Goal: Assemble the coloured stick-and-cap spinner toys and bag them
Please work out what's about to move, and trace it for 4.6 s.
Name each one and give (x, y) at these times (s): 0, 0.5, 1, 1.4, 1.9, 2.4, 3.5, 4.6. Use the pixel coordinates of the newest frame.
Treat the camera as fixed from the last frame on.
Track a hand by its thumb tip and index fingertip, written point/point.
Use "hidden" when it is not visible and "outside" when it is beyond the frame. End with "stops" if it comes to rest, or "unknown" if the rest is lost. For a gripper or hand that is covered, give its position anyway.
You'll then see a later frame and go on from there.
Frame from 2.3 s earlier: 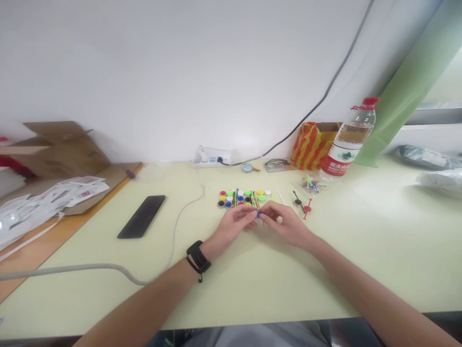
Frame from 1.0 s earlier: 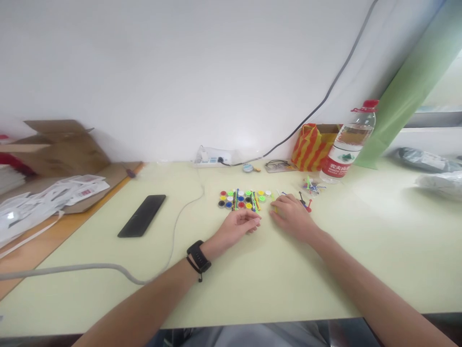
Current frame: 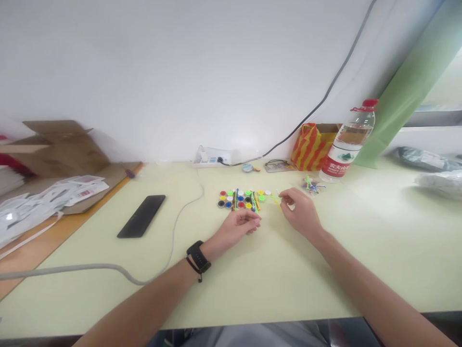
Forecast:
green round cap: (261, 199) (261, 199) (263, 203) (266, 205) (257, 225) (256, 217) (254, 214) (257, 220)
green plastic stick: (274, 200) (273, 198) (274, 202) (276, 203) (266, 219) (256, 217) (256, 214) (258, 220)
left hand: (264, 221)/(261, 222) (263, 221)/(262, 222) (264, 221)/(262, 223) (263, 223)/(262, 224) (260, 231)/(260, 223) (261, 224)/(260, 214) (258, 220)/(260, 212) (261, 225)/(264, 220)
right hand: (285, 202)/(280, 200) (285, 202)/(279, 202) (288, 202)/(281, 202) (291, 198)/(282, 198) (279, 207)/(272, 211) (267, 207)/(265, 206) (262, 211)/(260, 211) (261, 209)/(260, 213)

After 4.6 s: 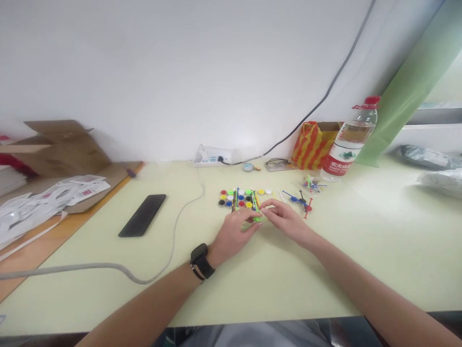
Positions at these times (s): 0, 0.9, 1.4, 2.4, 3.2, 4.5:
green round cap: (257, 220) (261, 215) (256, 211) stops
green plastic stick: (258, 220) (262, 223) (256, 210) (259, 216) (256, 209) (258, 212)
left hand: (261, 224)/(265, 219) (261, 218)/(260, 213) (256, 211)/(254, 207) (257, 212)/(255, 208) (256, 210)/(254, 206) (260, 214)/(258, 210)
right hand: (261, 209)/(260, 213) (269, 201)/(267, 201) (270, 206)/(277, 228) (267, 210)/(265, 190) (267, 208)/(280, 233) (261, 217)/(262, 209)

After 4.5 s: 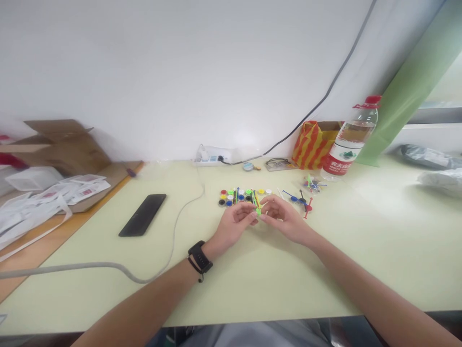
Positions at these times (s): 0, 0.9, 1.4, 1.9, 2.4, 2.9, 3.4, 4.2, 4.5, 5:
right hand: (261, 216)/(262, 208) (263, 215)/(268, 217) (265, 214)/(262, 195) (261, 216)/(267, 216) (266, 212)/(262, 196) (263, 214)/(266, 212) (264, 213)/(262, 190) (262, 214)/(266, 212) (262, 216)/(261, 209) (270, 202)/(279, 229)

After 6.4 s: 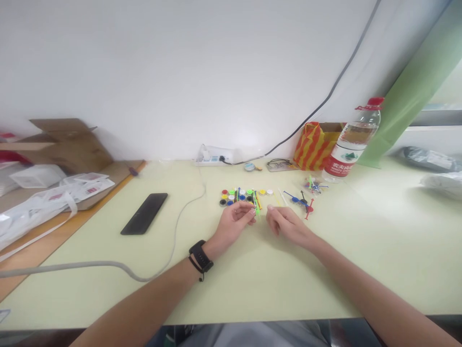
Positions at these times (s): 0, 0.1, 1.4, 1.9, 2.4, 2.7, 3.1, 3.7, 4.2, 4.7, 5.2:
green round cap: (257, 211) (259, 211) (258, 212) (258, 211) (260, 208) (259, 202) (273, 197) (290, 190) hidden hidden hidden
green plastic stick: (257, 210) (259, 215) (257, 216) (258, 211) (260, 208) (259, 203) (273, 197) (288, 189) hidden hidden hidden
left hand: (258, 211)/(255, 209) (259, 212)/(256, 210) (260, 213)/(257, 211) (259, 212)/(255, 210) (261, 213)/(258, 210) (260, 210)/(259, 208) (260, 216)/(259, 213) (258, 217)/(261, 222) (257, 215)/(259, 220) (259, 216)/(261, 221) (262, 218)/(263, 223)
right hand: (267, 209)/(271, 230) (263, 212)/(272, 227) (261, 218)/(260, 208) (266, 207)/(279, 227) (261, 217)/(261, 217) (265, 214)/(265, 217) (293, 207)/(299, 208) (284, 195)/(284, 196) (279, 195)/(276, 197) (281, 196)/(280, 190) (282, 200)/(278, 196)

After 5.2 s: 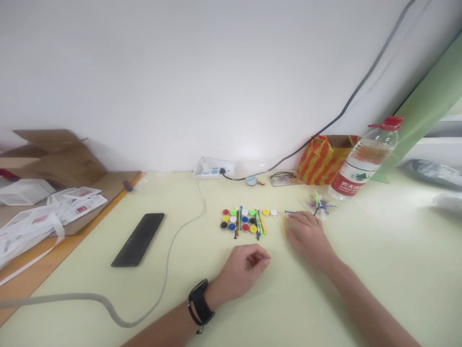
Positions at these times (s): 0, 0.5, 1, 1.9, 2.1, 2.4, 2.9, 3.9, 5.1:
white round cap: (274, 212) (274, 212) (274, 212) (276, 229) (270, 239) (263, 244) (256, 240) (261, 244) (264, 242)
white plastic stick: (286, 216) (285, 215) (282, 219) (280, 228) (278, 236) (272, 242) (272, 232) (268, 240) (265, 250)
left hand: (271, 262)/(271, 266) (271, 263)/(271, 267) (271, 264)/(271, 267) (267, 257)/(269, 253) (267, 259)/(264, 241) (267, 256)/(268, 246) (264, 250)/(258, 242) (267, 254)/(267, 247) (267, 254)/(264, 243)
right hand: (290, 229)/(286, 222) (290, 232)/(285, 226) (293, 230)/(283, 225) (281, 234)/(278, 236) (274, 245)/(271, 246) (273, 248)/(265, 248) (279, 243)/(268, 245) (271, 250)/(268, 245) (279, 247)/(271, 240)

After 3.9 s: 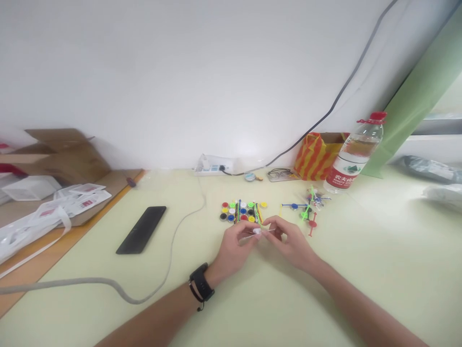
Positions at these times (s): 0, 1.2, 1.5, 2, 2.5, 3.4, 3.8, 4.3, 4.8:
white plastic stick: (264, 229) (262, 239) (260, 230) (261, 238) (259, 233) (260, 234) (259, 230) (257, 228) (259, 232)
left hand: (262, 235)/(262, 230) (262, 234)/(259, 226) (260, 232)/(257, 225) (260, 234)/(259, 228) (257, 231)/(256, 223) (260, 234)/(259, 228) (258, 233)/(257, 225) (256, 230)/(254, 222) (259, 233)/(257, 226)
right hand: (265, 232)/(263, 229) (273, 227)/(266, 223) (275, 225)/(279, 247) (266, 234)/(266, 231) (269, 233)/(279, 199) (263, 237)/(264, 236) (269, 231)/(272, 202) (270, 230)/(282, 252) (266, 234)/(261, 225)

